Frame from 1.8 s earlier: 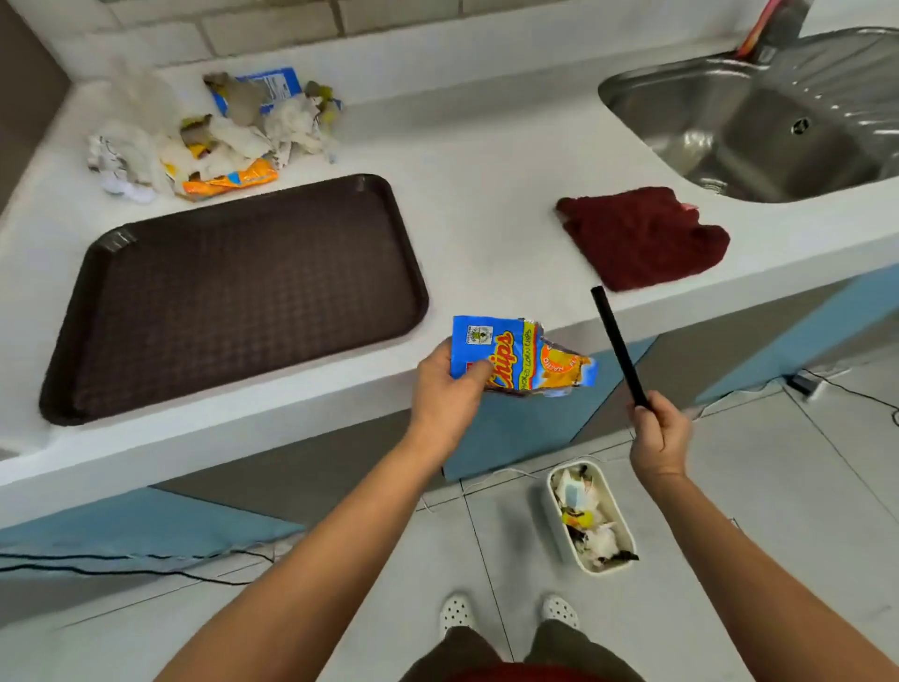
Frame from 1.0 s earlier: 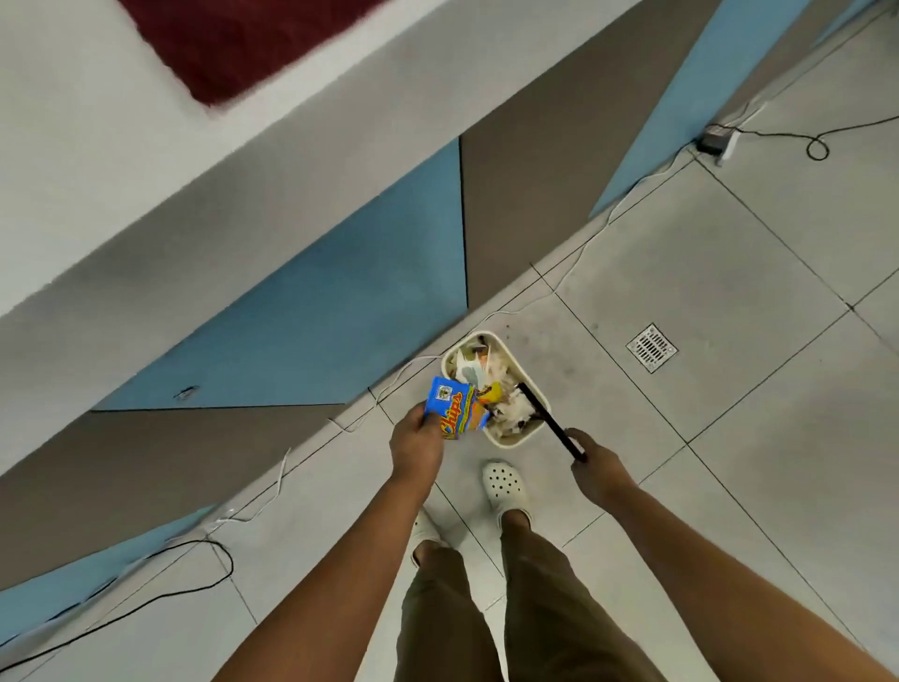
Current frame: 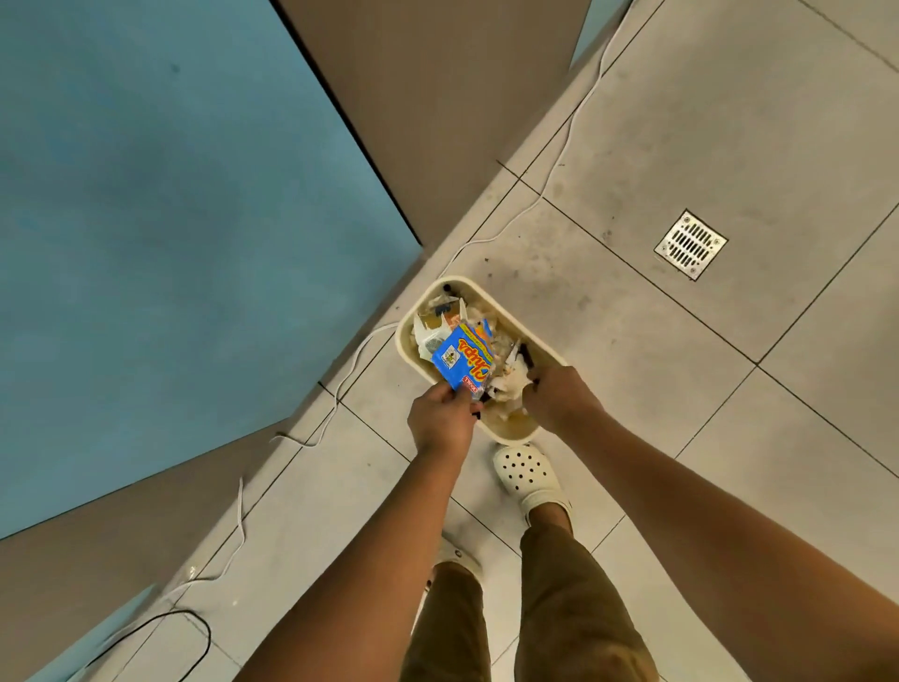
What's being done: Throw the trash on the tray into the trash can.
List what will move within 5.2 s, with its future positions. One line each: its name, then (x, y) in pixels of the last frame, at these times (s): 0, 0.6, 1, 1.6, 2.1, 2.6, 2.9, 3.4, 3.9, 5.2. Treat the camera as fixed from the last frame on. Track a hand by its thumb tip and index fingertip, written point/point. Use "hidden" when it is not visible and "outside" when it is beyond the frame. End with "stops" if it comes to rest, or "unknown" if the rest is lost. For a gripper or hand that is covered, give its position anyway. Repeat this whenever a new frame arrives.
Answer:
blue Chips wrapper: (466, 359) (481, 367) (493, 370) (488, 378) stops
black straw: (527, 361) (520, 373) (517, 381) hidden hidden hidden hidden hidden hidden hidden
left hand: (462, 387)/(471, 385) (474, 379)/(474, 389) (476, 375)/(464, 379) (423, 447)/(415, 424) unknown
right hand: (534, 386)/(529, 379) (503, 389)/(502, 376) (496, 392)/(505, 381) (535, 457)/(528, 420) unknown

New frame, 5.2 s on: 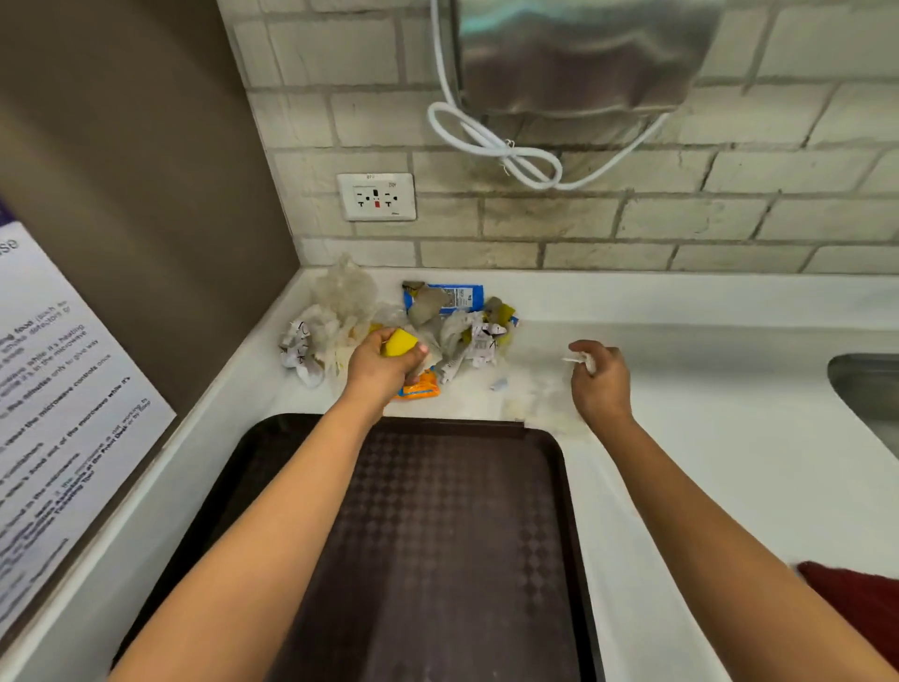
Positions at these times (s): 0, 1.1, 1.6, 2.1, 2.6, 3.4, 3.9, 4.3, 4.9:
small yellow carton piece: (400, 343) (431, 372) (445, 363) (555, 470) outside outside outside outside outside
crumpled white tissue: (583, 361) (530, 373) (576, 360) (666, 505) outside outside outside outside outside
left hand: (424, 345)/(400, 332) (455, 370)/(436, 357) (476, 366)/(454, 352) (587, 528)/(565, 459) outside outside outside outside outside
right hand: (587, 369)/(574, 350) (506, 418)/(521, 411) (569, 381)/(582, 343) (647, 523)/(651, 491) outside outside outside outside outside

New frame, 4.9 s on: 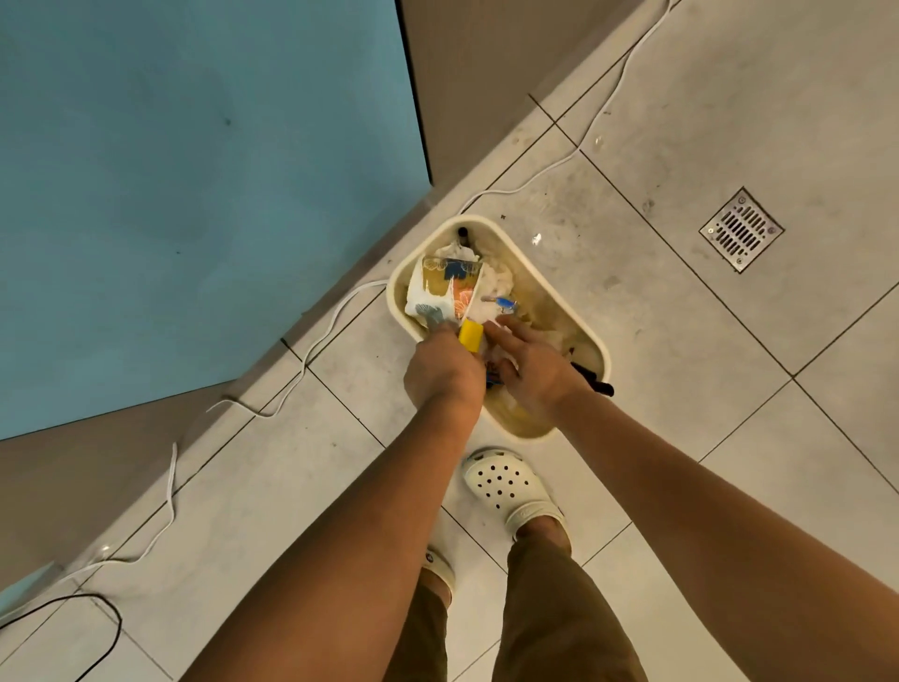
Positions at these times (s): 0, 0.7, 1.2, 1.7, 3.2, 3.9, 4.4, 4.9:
crumpled white tissue: (487, 311) (484, 320) (497, 336) stops
left hand: (474, 340)/(456, 338) (472, 361)/(493, 342) (445, 389)/(452, 374) unknown
right hand: (497, 354)/(484, 317) (501, 342)/(497, 313) (517, 366)/(501, 345) (389, 576)/(296, 521) unknown

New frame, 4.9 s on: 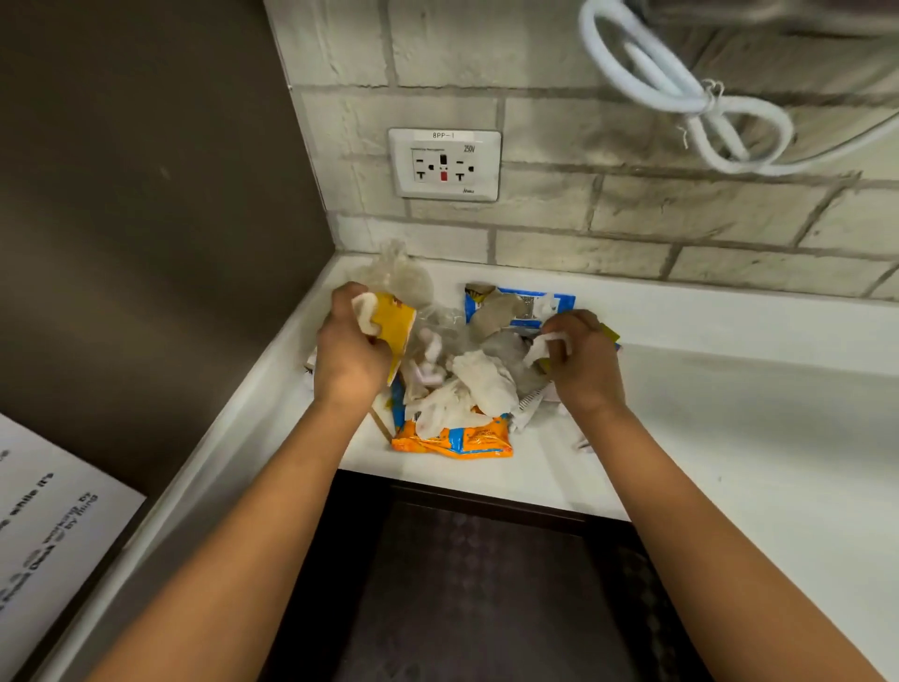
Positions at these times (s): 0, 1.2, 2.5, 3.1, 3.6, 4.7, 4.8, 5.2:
yellow wrapper: (391, 326) outside outside outside outside stops
thin whitish scrap: (544, 349) outside outside outside hidden hidden hidden hidden
left hand: (370, 334)/(360, 288) outside outside outside outside outside outside outside

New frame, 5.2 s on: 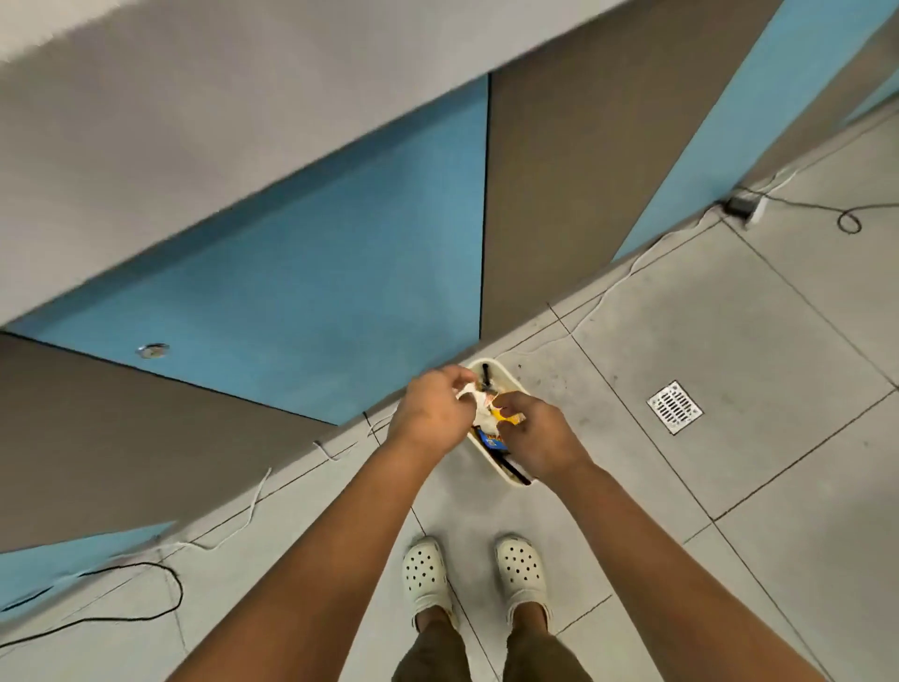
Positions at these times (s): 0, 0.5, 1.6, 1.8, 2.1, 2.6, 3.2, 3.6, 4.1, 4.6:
left hand: (466, 392)/(474, 373) (74, 190)/(121, 145) outside outside outside outside outside unknown
right hand: (497, 419)/(485, 401) (262, 241)/(231, 200) outside outside outside outside outside outside outside outside

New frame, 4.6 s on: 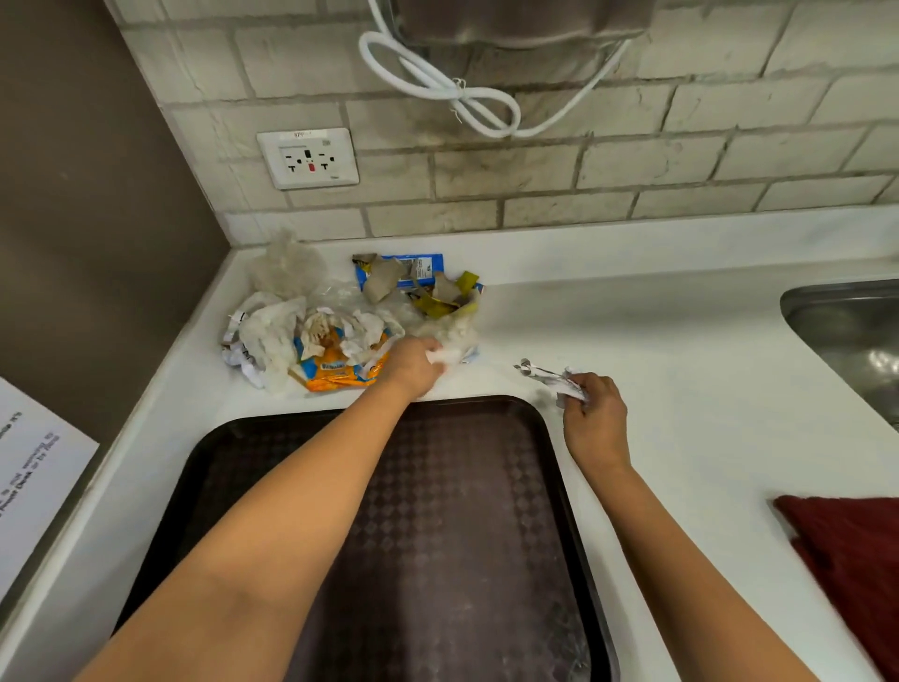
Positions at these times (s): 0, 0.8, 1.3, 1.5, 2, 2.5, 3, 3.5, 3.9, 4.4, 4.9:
white paper napkin: (444, 354) (486, 525) outside outside outside outside outside stops
crumpled printed paper: (552, 380) (603, 500) (761, 642) outside outside outside outside outside outside outside hidden
left hand: (439, 351)/(433, 336) (488, 559)/(488, 527) outside outside outside outside outside outside outside outside outside
right hand: (578, 394)/(568, 380) (611, 596)/(613, 640) outside outside outside outside outside outside outside outside outside

